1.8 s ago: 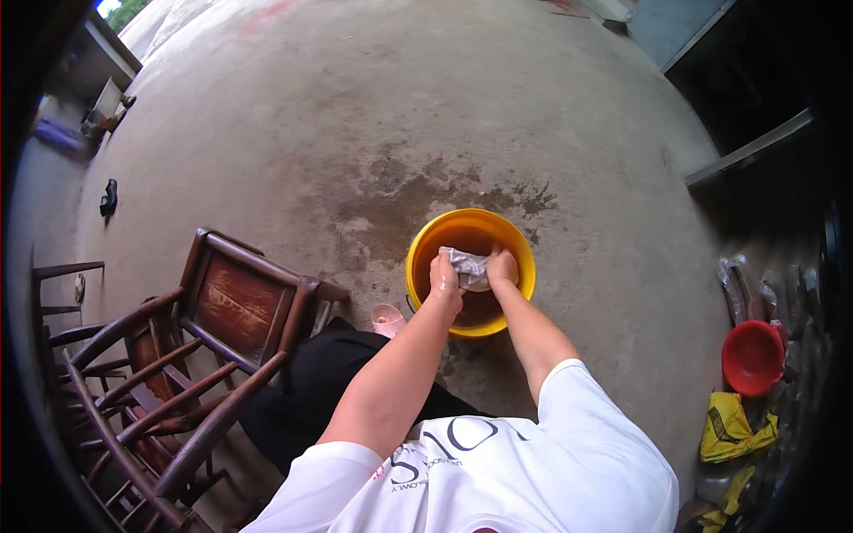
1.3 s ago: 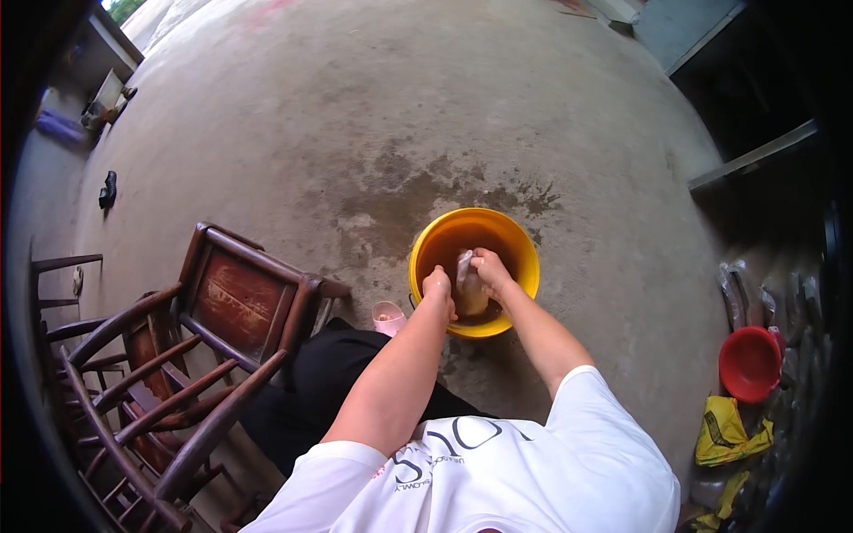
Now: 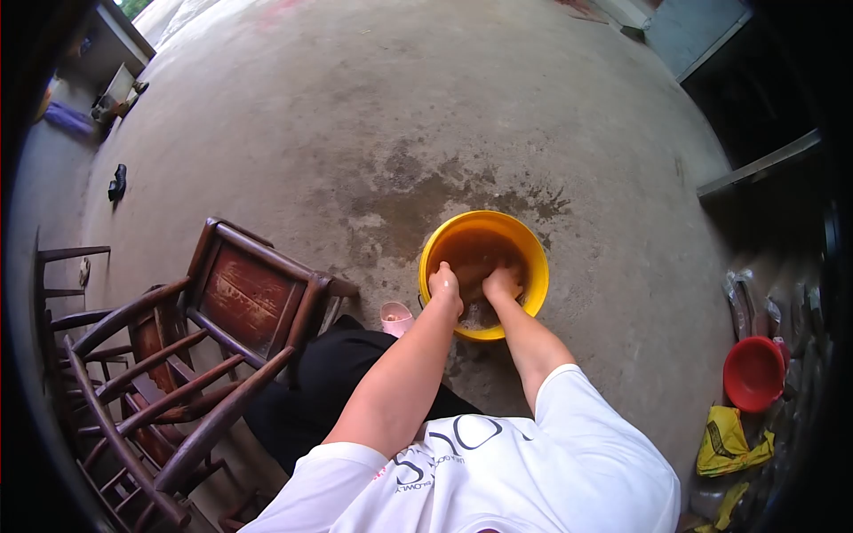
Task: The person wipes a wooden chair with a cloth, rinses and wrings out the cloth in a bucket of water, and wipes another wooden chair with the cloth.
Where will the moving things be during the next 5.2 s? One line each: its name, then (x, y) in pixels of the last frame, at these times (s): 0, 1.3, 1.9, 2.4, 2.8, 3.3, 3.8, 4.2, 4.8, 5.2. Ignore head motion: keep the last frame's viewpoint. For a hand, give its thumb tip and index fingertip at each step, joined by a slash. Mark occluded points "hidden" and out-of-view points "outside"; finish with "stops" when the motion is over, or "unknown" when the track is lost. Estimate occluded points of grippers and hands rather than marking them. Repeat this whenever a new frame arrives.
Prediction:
white cloth: (472, 281) (466, 282) (464, 291) (478, 276) (472, 267) (476, 269) (465, 280) (484, 265) (478, 280) (468, 263)
left hand: (442, 263)/(442, 272) (440, 255)/(439, 259) (461, 245)/(482, 263) (464, 248)/(477, 253) (439, 255)/(444, 259) (454, 254)/(462, 265) (472, 245)/(485, 255) (457, 255)/(453, 257) (457, 255)/(469, 267) (464, 246)/(476, 253)
right hand: (484, 279)/(492, 261) (471, 295)/(468, 273) (470, 301)/(459, 287) (486, 245)/(483, 254) (485, 268)/(489, 259) (490, 274)/(481, 265) (468, 258)/(474, 265) (502, 252)/(508, 262) (488, 278)/(487, 267) (461, 269)/(466, 272)

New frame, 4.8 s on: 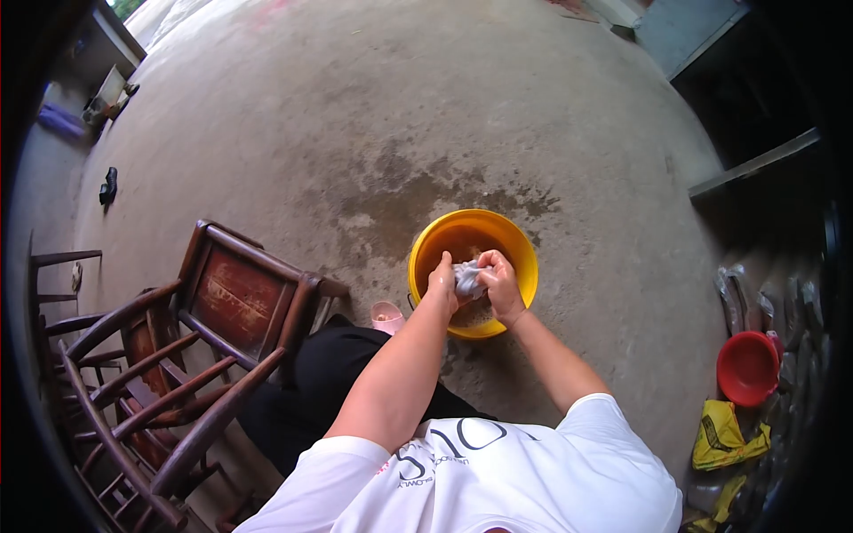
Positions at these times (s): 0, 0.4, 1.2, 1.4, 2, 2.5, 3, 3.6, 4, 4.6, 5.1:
white cloth: (468, 278) (457, 261) (468, 270) (480, 281) (505, 276) (498, 265) (475, 248) (403, 219) (285, 243) (250, 313) (245, 307)
left hand: (446, 254)/(458, 265) (453, 245)/(465, 252) (454, 254)/(463, 270) (477, 250)/(483, 260) (514, 268)/(523, 275) (507, 285)/(499, 280) (482, 269)/(459, 253) (368, 219)/(359, 204) (216, 249)/(231, 247) (219, 291)/(230, 284) (217, 322)/(214, 306)
right hand: (477, 276)/(476, 265) (450, 267)/(455, 270) (481, 281)/(470, 271) (499, 289)/(485, 283) (519, 240)/(497, 218) (489, 225)/(489, 237) (469, 219)/(467, 232) (456, 210)/(451, 201) (331, 155)/(324, 151) (234, 283)/(256, 284) (235, 256)/(238, 262)

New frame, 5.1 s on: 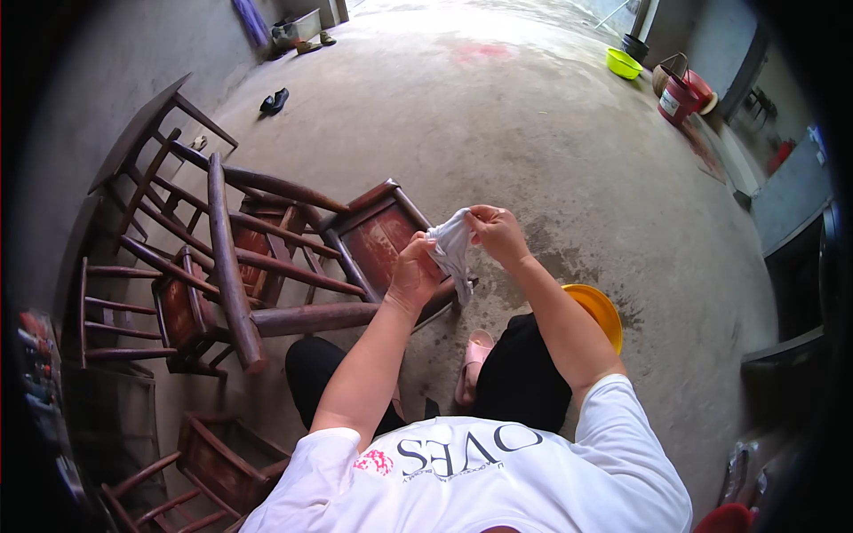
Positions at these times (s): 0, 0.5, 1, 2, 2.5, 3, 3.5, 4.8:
white cloth: (453, 249) (444, 239) (449, 221) (464, 241) (431, 255) (220, 311) (233, 217) (224, 198)
dark red wooden chair: (360, 261) (360, 261) (360, 261) (360, 261) (360, 261) (354, 268) (344, 270) (347, 273)
left hand: (431, 243)/(435, 232) (405, 237)/(405, 235) (401, 222)/(388, 214) (387, 224)/(391, 219) (409, 320)/(407, 294) (230, 326)/(235, 293) (234, 338)/(278, 304) (336, 319)/(310, 314)
right hand: (467, 213)/(461, 219) (482, 193)/(476, 199) (512, 187)/(508, 186) (518, 207)/(499, 212) (445, 199)/(403, 223) (223, 327)/(213, 294) (215, 209)/(211, 205) (203, 197)/(198, 196)

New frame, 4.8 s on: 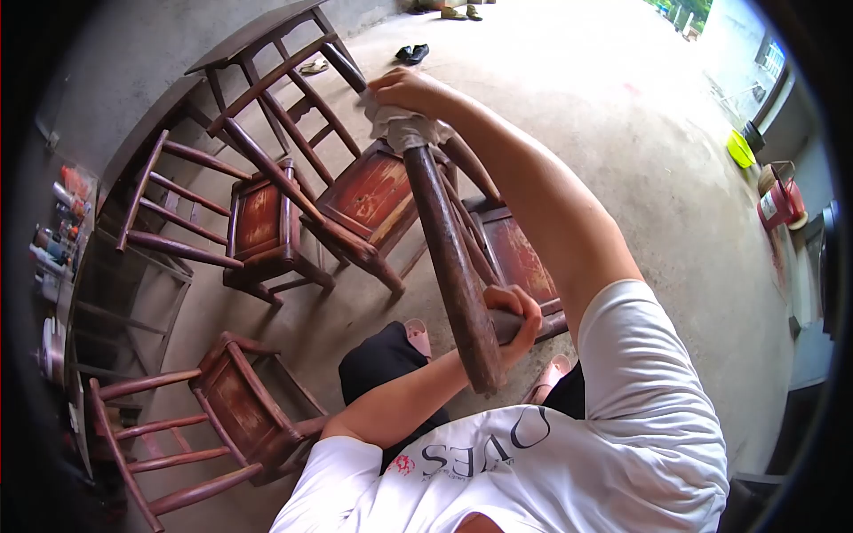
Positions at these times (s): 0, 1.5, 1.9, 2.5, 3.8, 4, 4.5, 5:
white cloth: (404, 124) (437, 332) (430, 339) (485, 314) (452, 329) (476, 325) (510, 245) (503, 298)
dark red wooden chair: (489, 259) (499, 269) (528, 284) (508, 263) (485, 265) stops
left hand: (539, 320)/(519, 306) (497, 315)/(498, 304) (395, 189)/(390, 176) (448, 154)/(427, 148) (413, 134)/(412, 110) (414, 129)/(414, 105) (393, 129)/(383, 100) (398, 130)/(382, 98)
right hand: (378, 112)/(369, 108) (446, 392)/(441, 346) (457, 382)/(478, 328) (488, 342)/(508, 305) (460, 339)/(467, 314) (487, 348)/(485, 315) (505, 261)/(498, 244) (521, 338)/(501, 313)

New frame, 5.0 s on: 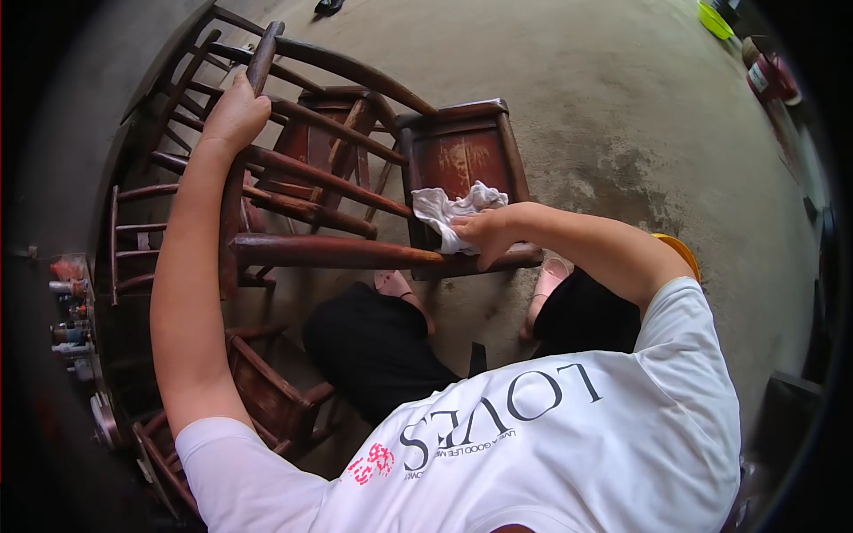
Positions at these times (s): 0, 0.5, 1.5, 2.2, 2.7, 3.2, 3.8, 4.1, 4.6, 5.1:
white cloth: (453, 215) (463, 220) (463, 220) (463, 220) (463, 220) (457, 220) (450, 160) (430, 165) (337, 123) (301, 139)
dark red wooden chair: (420, 184) (430, 179) (407, 185) (412, 183) (412, 191) (402, 191) (407, 185) stops
left hand: (257, 100)/(241, 77) (264, 102)/(255, 75) (270, 99)/(243, 71) (269, 98)/(244, 70) (270, 96)/(243, 67) (268, 105)/(236, 74) (271, 95)/(247, 71) (272, 98)/(247, 67) (262, 73)/(252, 73) (252, 75)/(252, 70)
right hand: (479, 255)/(453, 232) (672, 272)/(669, 273) (437, 98)/(431, 106) (658, 286)/(656, 284) (609, 152)/(613, 167) (440, 235)/(428, 222) (423, 170)/(426, 164) (403, 195)/(402, 173) (345, 131)/(341, 129) (304, 150)/(302, 151)

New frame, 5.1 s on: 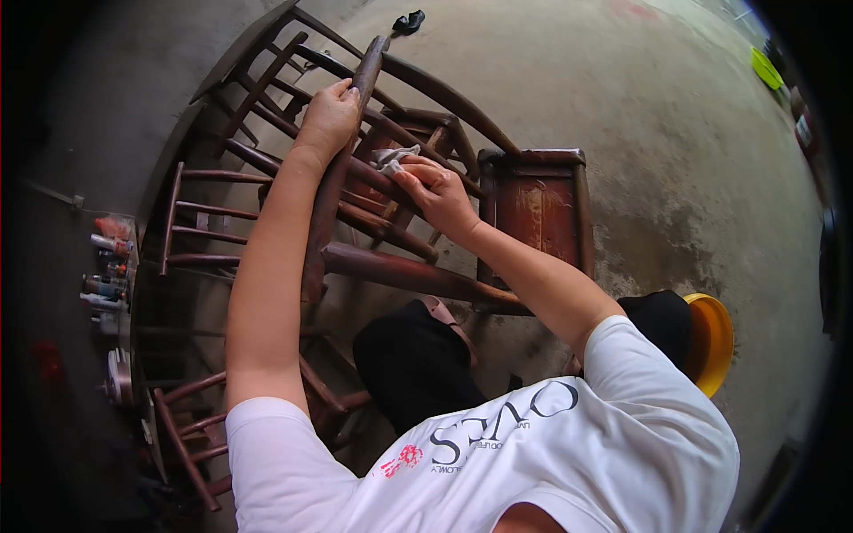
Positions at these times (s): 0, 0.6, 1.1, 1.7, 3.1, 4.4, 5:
white cloth: (396, 161) (407, 131) (388, 156) (471, 225) (387, 265) (381, 254) (379, 268)
dark red wooden chair: (493, 220) (493, 217) (496, 221) (487, 223) (480, 231) stops
left hand: (355, 89)/(352, 83) (347, 89)/(350, 82) (351, 84)/(357, 76) (357, 89)/(362, 86) stops
right hand: (402, 174)/(398, 174) (404, 134)/(412, 134) (391, 163)/(396, 158) (459, 228)/(457, 224) (365, 277)/(341, 272) (350, 271)/(352, 236) (351, 285)/(353, 261)

